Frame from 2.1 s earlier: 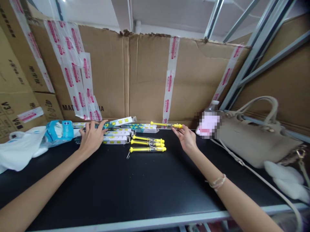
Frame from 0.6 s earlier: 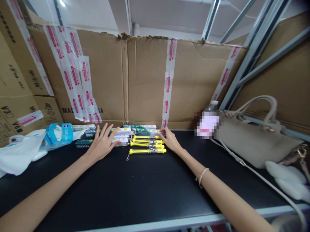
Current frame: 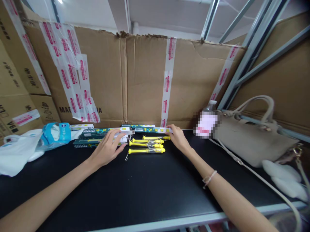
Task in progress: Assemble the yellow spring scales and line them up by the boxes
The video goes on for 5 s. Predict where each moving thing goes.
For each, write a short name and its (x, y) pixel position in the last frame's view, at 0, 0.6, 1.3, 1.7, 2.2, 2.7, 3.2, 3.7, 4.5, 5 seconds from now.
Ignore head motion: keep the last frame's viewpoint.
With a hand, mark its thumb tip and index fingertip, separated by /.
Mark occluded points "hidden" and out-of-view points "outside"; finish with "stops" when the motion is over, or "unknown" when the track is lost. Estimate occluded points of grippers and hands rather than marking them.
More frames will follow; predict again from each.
long teal and white box: (151, 130) (133, 130) (130, 133) (130, 133) (128, 131) (129, 134) (129, 132) (103, 120) (106, 128) (110, 127)
yellow spring scale: hidden hidden hidden hidden hidden hidden hidden (161, 125) (156, 133) (151, 135)
left hand: (124, 143)/(126, 134) (118, 134)/(114, 133) (110, 127)/(112, 134) (110, 128)/(111, 134) (108, 127)/(108, 133) (109, 128)/(110, 130) (108, 127)/(106, 128) (87, 114)/(84, 112) (98, 127)/(101, 122) (111, 138)/(111, 125)
right hand: (165, 130)/(165, 126) (157, 132)/(161, 122) (158, 132)/(158, 131) (158, 132)/(156, 134) (156, 133)/(153, 132) (154, 135)/(156, 136) (153, 137)/(152, 135) (176, 122)/(173, 123) (162, 134)/(162, 129) (156, 139)/(155, 136)

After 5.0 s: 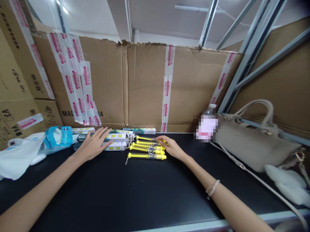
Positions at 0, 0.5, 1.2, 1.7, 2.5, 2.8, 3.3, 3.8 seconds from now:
long teal and white box: (139, 131) (139, 131) (144, 129) (153, 123) (135, 143) (135, 145) (135, 144) (135, 142)
left hand: (112, 142)/(112, 129) (111, 138)/(114, 134) (116, 148)/(117, 131) (117, 144)/(118, 130) (121, 148)/(121, 140) (117, 145)/(120, 140) stops
right hand: (157, 143)/(156, 139) (152, 135)/(151, 130) (156, 132)/(157, 128) (166, 130)/(167, 126) (153, 145)/(154, 135) (154, 143)/(152, 143) (158, 139)/(153, 138) (160, 139)/(160, 140)

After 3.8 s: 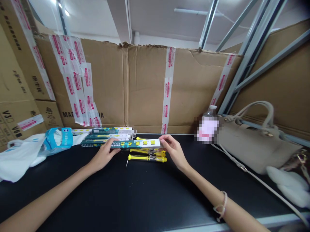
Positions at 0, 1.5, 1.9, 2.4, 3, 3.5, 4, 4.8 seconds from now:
long teal and white box: (136, 144) (134, 142) (134, 142) (134, 142) (136, 141) (133, 143) (136, 142) (118, 134)
left hand: (120, 147)/(119, 143) (116, 143)/(115, 137) (117, 143)/(115, 139) (117, 144)/(115, 139) (119, 144)/(117, 139) (116, 144)/(115, 139) (119, 145)/(118, 139) (106, 136)/(105, 131)
right hand: (161, 140)/(160, 141) (162, 140)/(158, 142) (161, 142)/(159, 141) (158, 146)/(157, 145) (161, 141)/(158, 141) (159, 145)/(157, 144) (161, 142)/(159, 144) (177, 133)/(177, 132)

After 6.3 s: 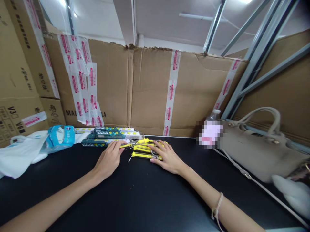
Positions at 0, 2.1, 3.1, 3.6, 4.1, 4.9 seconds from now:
yellow spring scale: (134, 144) (136, 145) (138, 154) (142, 155) (137, 156) (134, 156)
yellow spring scale: (148, 155) (162, 146) stops
yellow spring scale: (149, 150) (161, 143) stops
yellow spring scale: (150, 147) (160, 140) stops
left hand: (123, 148)/(126, 145) (127, 148)/(130, 145) (123, 155)/(128, 153) (132, 157)/(129, 154) (127, 150)/(121, 164) (125, 151)/(119, 162)
right hand: (151, 160)/(148, 146) (134, 205)/(125, 196) (150, 148)/(155, 159) (154, 150)/(155, 156) (153, 148)/(156, 156) (149, 153)/(153, 155)

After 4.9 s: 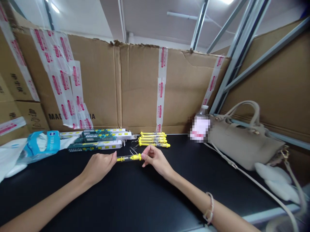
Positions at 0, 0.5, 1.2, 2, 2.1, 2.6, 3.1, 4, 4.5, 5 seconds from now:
small yellow cap: hidden (141, 152) (142, 156) (142, 158) (142, 157) (141, 158) (141, 158) (142, 156) (140, 158) (140, 159)
left hand: (116, 153)/(110, 166) (115, 152)/(110, 167) (117, 157)/(115, 167) (115, 158)/(114, 166) (115, 158)/(115, 164) (116, 157)/(114, 166) (116, 156)/(113, 168) (115, 156)/(113, 167) (116, 155)/(115, 164) (117, 156)/(116, 163)
right hand: (140, 154)/(145, 155) (141, 154)/(141, 154) (142, 156)/(145, 159) (142, 160)/(147, 161) (141, 161)/(145, 158) (140, 159)/(145, 158) stops

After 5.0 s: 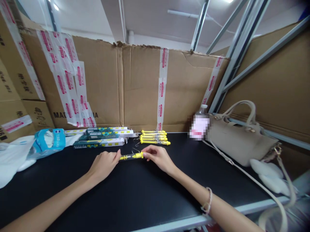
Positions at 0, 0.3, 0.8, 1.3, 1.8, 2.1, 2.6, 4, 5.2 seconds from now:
yellow spring scale: (128, 157) (128, 157) (128, 156) (128, 156) (128, 156) (128, 155) (124, 147) (129, 158) (131, 157)
small yellow cap: (142, 155) (142, 154) (142, 154) (143, 154) (143, 153) (146, 150) (144, 150) (132, 154) (132, 154)
left hand: (120, 152)/(119, 159) (120, 152)/(119, 159) (120, 153)/(118, 160) (120, 153)/(118, 161) (120, 153)/(118, 160) (119, 153)/(118, 161) (114, 146)/(115, 157) (120, 151)/(118, 163) (121, 154)/(118, 158)
right hand: (142, 154)/(142, 154) (142, 152)/(142, 154) (142, 153)/(142, 154) (143, 153)/(143, 154) (142, 154)/(143, 152) (143, 153)/(144, 149) (144, 151)/(142, 149) (139, 162)/(136, 150) (140, 158)/(142, 153)

